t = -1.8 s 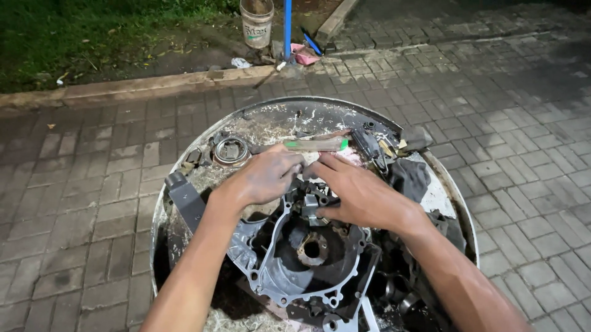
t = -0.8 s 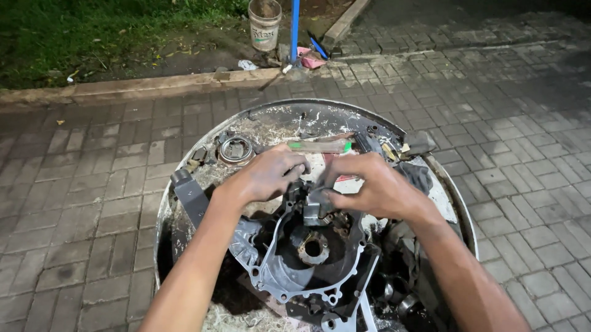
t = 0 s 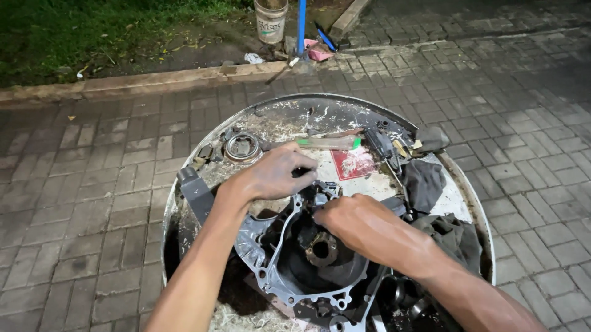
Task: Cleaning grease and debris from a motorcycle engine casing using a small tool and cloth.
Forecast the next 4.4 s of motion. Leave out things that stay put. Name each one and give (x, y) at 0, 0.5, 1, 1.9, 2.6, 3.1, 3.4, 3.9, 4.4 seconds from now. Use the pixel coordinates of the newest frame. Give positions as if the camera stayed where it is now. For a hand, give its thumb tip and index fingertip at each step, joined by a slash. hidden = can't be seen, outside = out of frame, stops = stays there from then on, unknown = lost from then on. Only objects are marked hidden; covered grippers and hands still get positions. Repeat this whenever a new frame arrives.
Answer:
silver motorcycle engine casing: (305, 248) (300, 248) (294, 249) stops
left hand: (316, 181)/(315, 183) (324, 180)/(314, 183) (331, 184)/(322, 193) (336, 183)/(320, 189) (330, 185)/(323, 189) stops
right hand: (337, 227)/(330, 232) (351, 210)/(331, 195) (344, 231)/(327, 220) (314, 229)/(330, 225) (329, 250)/(334, 236) (325, 254)/(319, 234) (320, 253)/(315, 233) (335, 250)/(330, 246) (330, 247)/(322, 235)

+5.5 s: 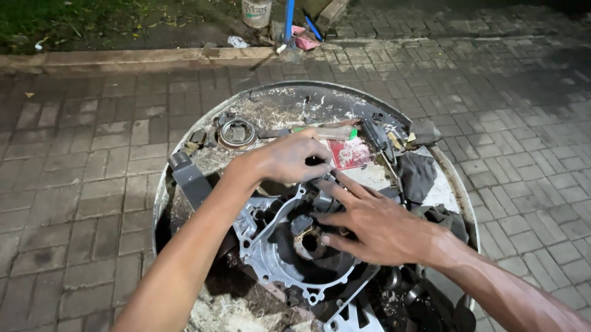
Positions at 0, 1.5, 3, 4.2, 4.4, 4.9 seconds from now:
left hand: (333, 173)/(312, 178) (328, 173)/(310, 177) (312, 180)/(323, 161) (308, 183)/(316, 142) (307, 183)/(314, 143) (314, 186)/(315, 144)
right hand: (322, 241)/(317, 222) (319, 236)/(314, 217) (327, 222)/(325, 166) (330, 215)/(315, 161) (316, 212)/(314, 169) (319, 218)/(313, 175)

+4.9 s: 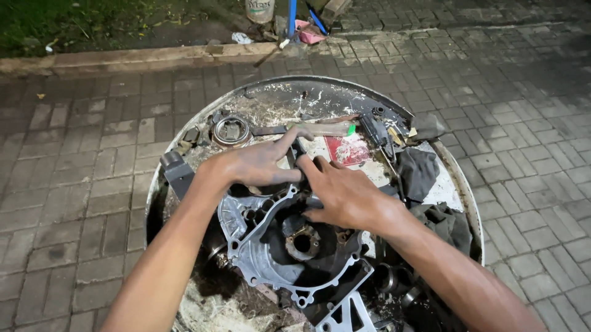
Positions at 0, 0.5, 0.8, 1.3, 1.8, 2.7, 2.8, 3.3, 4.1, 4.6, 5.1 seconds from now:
left hand: (305, 185)/(308, 141) (304, 183)/(306, 142) (303, 183)/(307, 142) (304, 183)/(310, 142) (305, 183)/(311, 143) (300, 182)/(311, 146) (300, 182)/(310, 145) (300, 181)/(308, 139) (304, 181)/(311, 142) (308, 179)/(307, 125) (307, 178)/(308, 131)
right hand: (313, 217)/(307, 173) (311, 218)/(306, 173) (309, 217)/(307, 175) (318, 222)/(308, 179) (318, 216)/(306, 169) (315, 214)/(308, 173) (317, 214)/(308, 173) (314, 215)/(308, 174) (318, 217)/(310, 177) (357, 212)/(326, 220) (358, 218)/(312, 215)

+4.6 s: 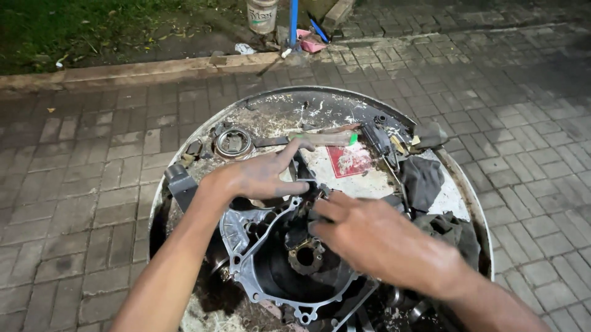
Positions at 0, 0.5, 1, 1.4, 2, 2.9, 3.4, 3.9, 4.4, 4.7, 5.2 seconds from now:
left hand: (308, 193)/(307, 138) (308, 192)/(308, 143) (309, 191)/(305, 139) (308, 192)/(304, 137) (317, 197)/(302, 142) (313, 198)/(302, 149) (305, 196)/(306, 151) (304, 196)/(306, 155) (306, 197)/(303, 151) (308, 197)/(298, 145) (304, 198)/(298, 147)
right hand: (359, 225)/(328, 234) (360, 231)/(314, 228) (343, 234)/(323, 235) (329, 244)/(337, 251) (315, 230)/(299, 157) (320, 228)/(299, 162) (313, 228)/(302, 165) (312, 226)/(299, 162) (322, 228)/(302, 163) (321, 229)/(303, 164) (323, 230)/(307, 160)

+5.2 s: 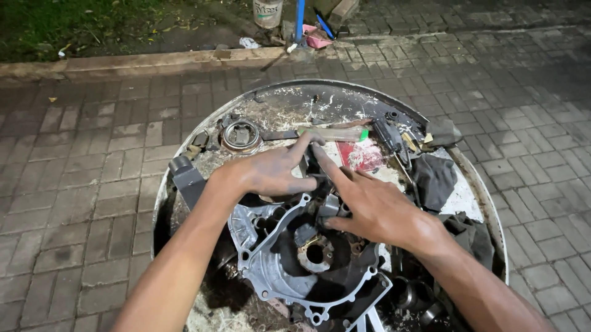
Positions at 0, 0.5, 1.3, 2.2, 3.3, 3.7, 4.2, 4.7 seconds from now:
left hand: (317, 192)/(311, 139) (313, 189)/(313, 140) (307, 185)/(321, 137) (319, 187)/(314, 129) stops
right hand: (334, 226)/(320, 153) (328, 224)/(313, 153) (340, 231)/(314, 222) (349, 222)/(354, 219) (354, 218)/(341, 229) (350, 214)/(335, 231) (354, 216)/(349, 244) (347, 217)/(348, 243)

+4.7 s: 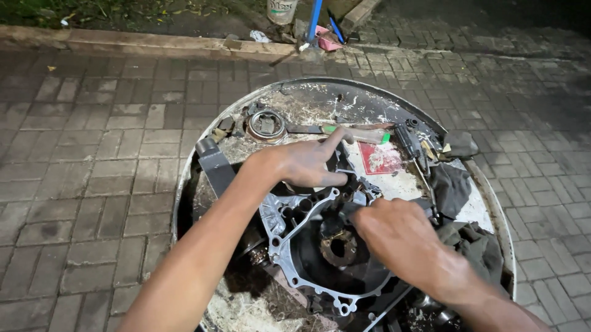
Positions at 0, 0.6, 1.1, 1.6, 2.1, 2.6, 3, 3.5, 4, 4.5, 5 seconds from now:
right hand: (374, 215)/(373, 240) (369, 215)/(369, 241) (373, 214)/(376, 243) (366, 225)/(359, 233) (372, 220)/(366, 200) (353, 220)/(367, 173) (343, 213)/(358, 172) (365, 222)/(361, 211) (353, 220)/(365, 214) (354, 217)/(357, 183) (348, 214)/(357, 177)

